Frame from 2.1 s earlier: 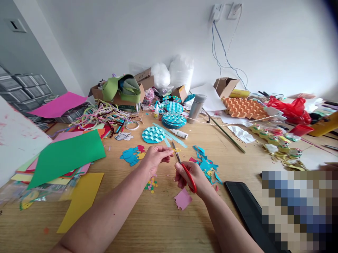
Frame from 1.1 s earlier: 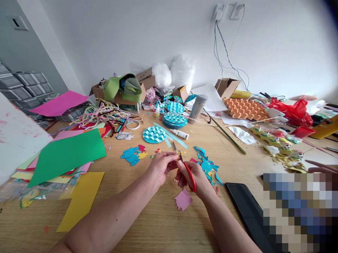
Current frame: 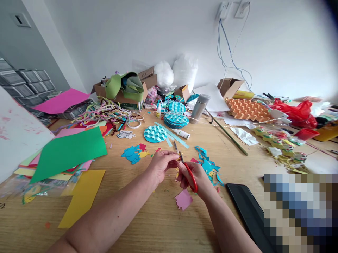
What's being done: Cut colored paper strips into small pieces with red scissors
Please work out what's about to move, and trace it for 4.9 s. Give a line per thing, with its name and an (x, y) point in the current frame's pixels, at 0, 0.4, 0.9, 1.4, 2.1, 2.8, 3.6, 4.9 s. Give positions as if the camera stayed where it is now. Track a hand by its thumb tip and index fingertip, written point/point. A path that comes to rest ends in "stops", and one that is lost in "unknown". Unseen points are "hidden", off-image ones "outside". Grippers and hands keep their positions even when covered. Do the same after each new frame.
left hand: (181, 157)/(179, 156) (180, 157)/(178, 156) (180, 157)/(178, 157) (181, 157)/(179, 158) (179, 156)/(178, 158) (178, 158)/(177, 159) (177, 158)/(177, 160) (177, 162)/(175, 163)
right hand: (176, 164)/(179, 177) (176, 164)/(179, 177) (175, 165)/(179, 179) (175, 166)/(180, 178) (173, 167)/(180, 179) (173, 168)/(180, 180) (172, 168)/(179, 179) (173, 171)/(179, 183)

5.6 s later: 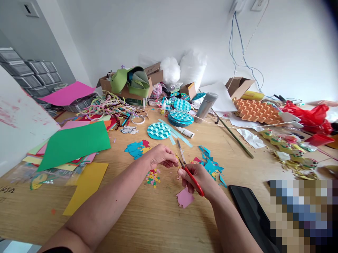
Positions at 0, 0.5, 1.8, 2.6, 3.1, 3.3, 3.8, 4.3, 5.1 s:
small yellow paper strip: (178, 161) (178, 160) (178, 158) (179, 156) (179, 156) (179, 156) (180, 155) stops

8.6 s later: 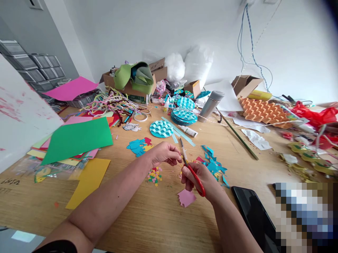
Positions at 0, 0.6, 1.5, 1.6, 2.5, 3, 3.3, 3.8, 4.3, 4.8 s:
red-handled scissors: (192, 171) (191, 171) (192, 169) (192, 169) (192, 170) (191, 170) (191, 170) (191, 170) (190, 170) (201, 166)
right hand: (178, 170)/(184, 180) (178, 170)/(186, 179) (179, 167)/(184, 178) (179, 168)/(184, 179) (179, 168)/(184, 180) (179, 168)/(185, 179) (178, 169)/(185, 179) (177, 171)/(187, 178) (177, 170)/(187, 178) (184, 163)/(188, 161)

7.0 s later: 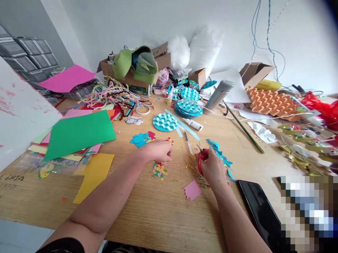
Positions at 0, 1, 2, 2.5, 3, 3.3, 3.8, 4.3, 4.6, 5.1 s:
red-handled scissors: (201, 156) (207, 163) (197, 162) stops
small yellow paper strip: hidden (192, 156) (193, 146) (193, 149) stops
left hand: (167, 161)/(167, 164) (189, 157)/(192, 158) (195, 147)/(191, 146) (196, 148)/(192, 147) (194, 149)/(191, 149) stops
right hand: (198, 155)/(201, 156) (189, 159)/(198, 160) (186, 157)/(188, 165) (187, 157)/(190, 167) (187, 158)/(188, 167) stops

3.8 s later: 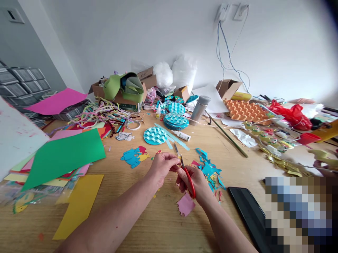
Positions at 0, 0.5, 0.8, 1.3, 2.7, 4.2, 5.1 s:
right hand: (175, 169)/(179, 180) (174, 170)/(179, 181) (174, 170)/(179, 181) (174, 171)/(179, 181) (174, 173)/(180, 184) (173, 175)/(180, 185) (172, 176)/(180, 185)

